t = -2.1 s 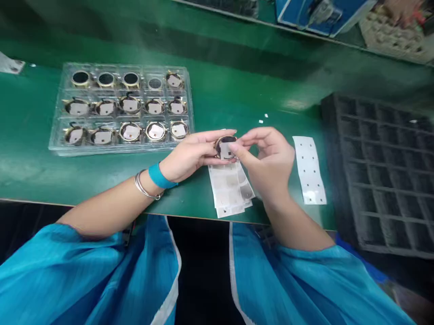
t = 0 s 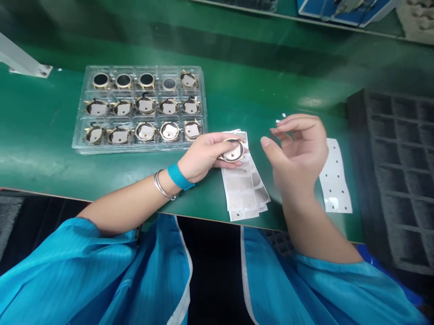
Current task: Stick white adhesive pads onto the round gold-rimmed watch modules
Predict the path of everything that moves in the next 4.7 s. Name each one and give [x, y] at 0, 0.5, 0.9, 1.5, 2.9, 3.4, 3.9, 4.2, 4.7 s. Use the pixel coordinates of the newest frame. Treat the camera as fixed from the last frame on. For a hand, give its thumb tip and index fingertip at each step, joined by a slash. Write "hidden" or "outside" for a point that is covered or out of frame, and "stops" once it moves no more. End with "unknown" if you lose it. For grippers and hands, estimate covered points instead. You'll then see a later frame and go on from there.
round gold-rimmed watch module: [232, 150] [236, 153] [236, 154] hidden [167, 81] stops
round gold-rimmed watch module: [146, 80] [146, 80] [146, 80] hidden [234, 132] [228, 135] [231, 142] [232, 145] [238, 145]
white adhesive pad: [233, 152] [235, 153] [236, 155] hidden [167, 81] stops
white adhesive pad: hidden hidden hidden hidden hidden [229, 167] [258, 166] [249, 151] [242, 153]
left hand: [241, 143]/[245, 143] [241, 155]/[244, 152] [247, 149]/[249, 145] [157, 65]/[156, 64] [223, 139]/[232, 118] [231, 141]/[228, 124] [242, 145]/[238, 128] [235, 136]/[234, 129] [233, 141]/[242, 130]
right hand: [264, 139]/[278, 134] [232, 159]/[241, 147] [263, 143]/[288, 109] [285, 125]/[300, 109] [237, 164]/[232, 163] [236, 164]/[235, 167] [265, 161]/[276, 163] [254, 142]/[260, 136] [247, 144]/[252, 136]

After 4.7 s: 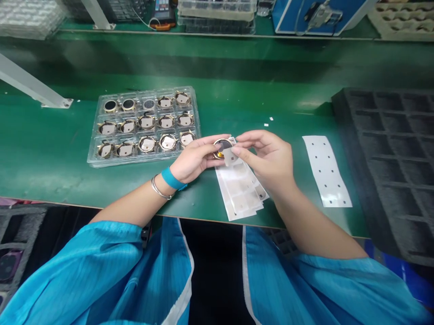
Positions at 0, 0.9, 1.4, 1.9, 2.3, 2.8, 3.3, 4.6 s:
round gold-rimmed watch module: [222, 149] [226, 152] [226, 152] [225, 152] [220, 155] [223, 157] [219, 154] [145, 101]
white adhesive pad: [229, 155] [226, 154] [225, 154] [225, 154] [220, 157] [220, 157] [220, 156] [145, 101]
left hand: [222, 146]/[229, 136] [234, 156]/[237, 140] [231, 155]/[235, 139] [228, 155]/[234, 139] [226, 150]/[231, 146] [226, 155]/[232, 151] [227, 150]/[232, 147] [142, 101]/[127, 101]
right hand: [232, 148]/[236, 140] [231, 147]/[236, 148] [230, 147]/[235, 149] [228, 147]/[230, 153] [244, 139]/[252, 137] [222, 158]/[223, 146] [247, 134]/[261, 108] [247, 155]/[241, 159]

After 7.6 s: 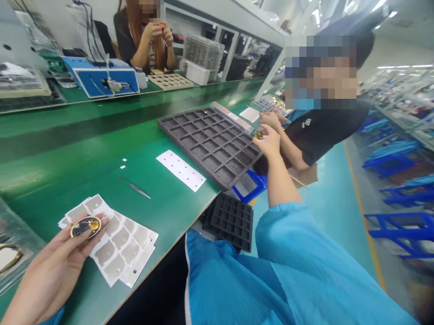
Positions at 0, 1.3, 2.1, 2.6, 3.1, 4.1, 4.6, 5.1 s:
round watch module with yellow circuitry: hidden [219, 167] [216, 183] [214, 185] [215, 185] [215, 186] [217, 189] [225, 195]
left hand: [95, 224]/[97, 219] [93, 225]/[88, 212] [93, 224]/[79, 209] stops

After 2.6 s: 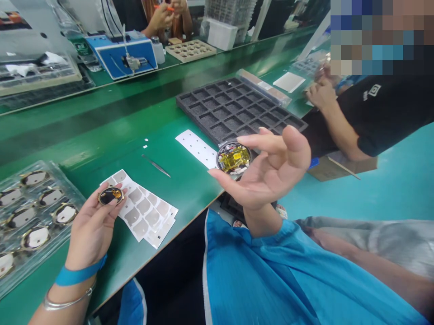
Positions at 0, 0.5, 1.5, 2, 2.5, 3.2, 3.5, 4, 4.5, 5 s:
round gold-rimmed watch module: [111, 196] [111, 197] [111, 198] [111, 198] [111, 197] [110, 198] [113, 197] [100, 197] [87, 198] [75, 199]
round watch module with yellow circuitry: [234, 159] [236, 159] [236, 159] hidden hidden hidden [249, 140] [292, 124] [294, 128] hidden
right hand: [208, 174]/[291, 130] [209, 172]/[288, 125] [208, 167]/[272, 119] [209, 175]/[276, 131] [205, 188]/[286, 140] [214, 178]/[276, 130] [226, 154]/[261, 125] [278, 129]/[293, 119] [241, 146]/[238, 142] [116, 155]/[104, 155]

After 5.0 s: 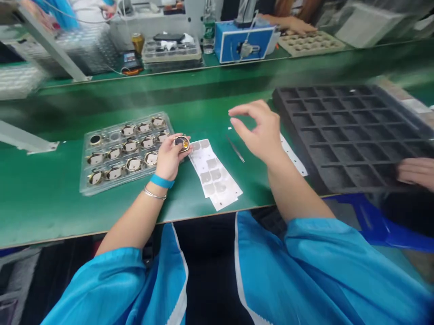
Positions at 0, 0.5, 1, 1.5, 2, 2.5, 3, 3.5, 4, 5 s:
round gold-rimmed watch module: [181, 144] [194, 151] [200, 155] [200, 155] [201, 152] [206, 158] [207, 158] [207, 158] [206, 157] [203, 162]
white adhesive pad: hidden hidden [212, 166] [213, 165] [208, 155] [207, 160] [206, 160] [206, 160] [206, 159] [204, 163]
left hand: [183, 142]/[181, 134] [193, 146]/[196, 142] [200, 153]/[203, 148] [199, 153]/[202, 147] [201, 155]/[203, 145] [201, 163]/[211, 149] [210, 162]/[213, 148] [212, 161]/[212, 149] [212, 159]/[213, 149] [207, 156]/[207, 154]
right hand: [232, 122]/[226, 119] [216, 156]/[213, 159] [219, 160]/[213, 162] [215, 161]/[214, 162] [211, 152]/[220, 151] [207, 157]/[215, 151] [209, 156]/[216, 153] [209, 156]/[216, 154] [209, 156]/[214, 156] [214, 150]/[217, 148]

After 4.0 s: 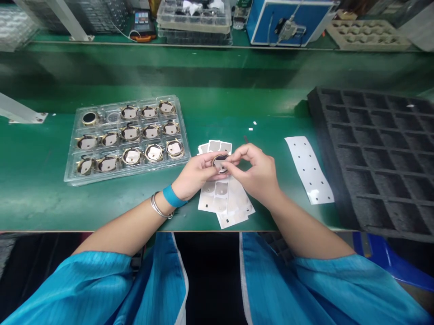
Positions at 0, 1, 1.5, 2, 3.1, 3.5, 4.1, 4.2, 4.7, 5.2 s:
round gold-rimmed watch module: [221, 163] [216, 167] [216, 167] [214, 154] [109, 117] stops
round gold-rimmed watch module: [89, 117] [89, 117] [89, 117] [89, 117] hidden hidden [204, 138] [213, 155] [216, 165] [218, 168]
white adhesive pad: [220, 166] [217, 169] [215, 162] [214, 155] [109, 117] stops
left hand: [230, 168]/[231, 154] [221, 161]/[222, 158] [226, 167]/[225, 163] [207, 156]/[218, 142] [88, 116]/[79, 111] unknown
right hand: [225, 162]/[232, 163] [233, 157]/[238, 155] [218, 169]/[214, 142] [244, 143]/[252, 127] [243, 142]/[243, 133] [241, 136]/[238, 131] [218, 171]/[216, 148] [224, 166]/[217, 149] [236, 182]/[230, 181] [235, 182]/[232, 181]

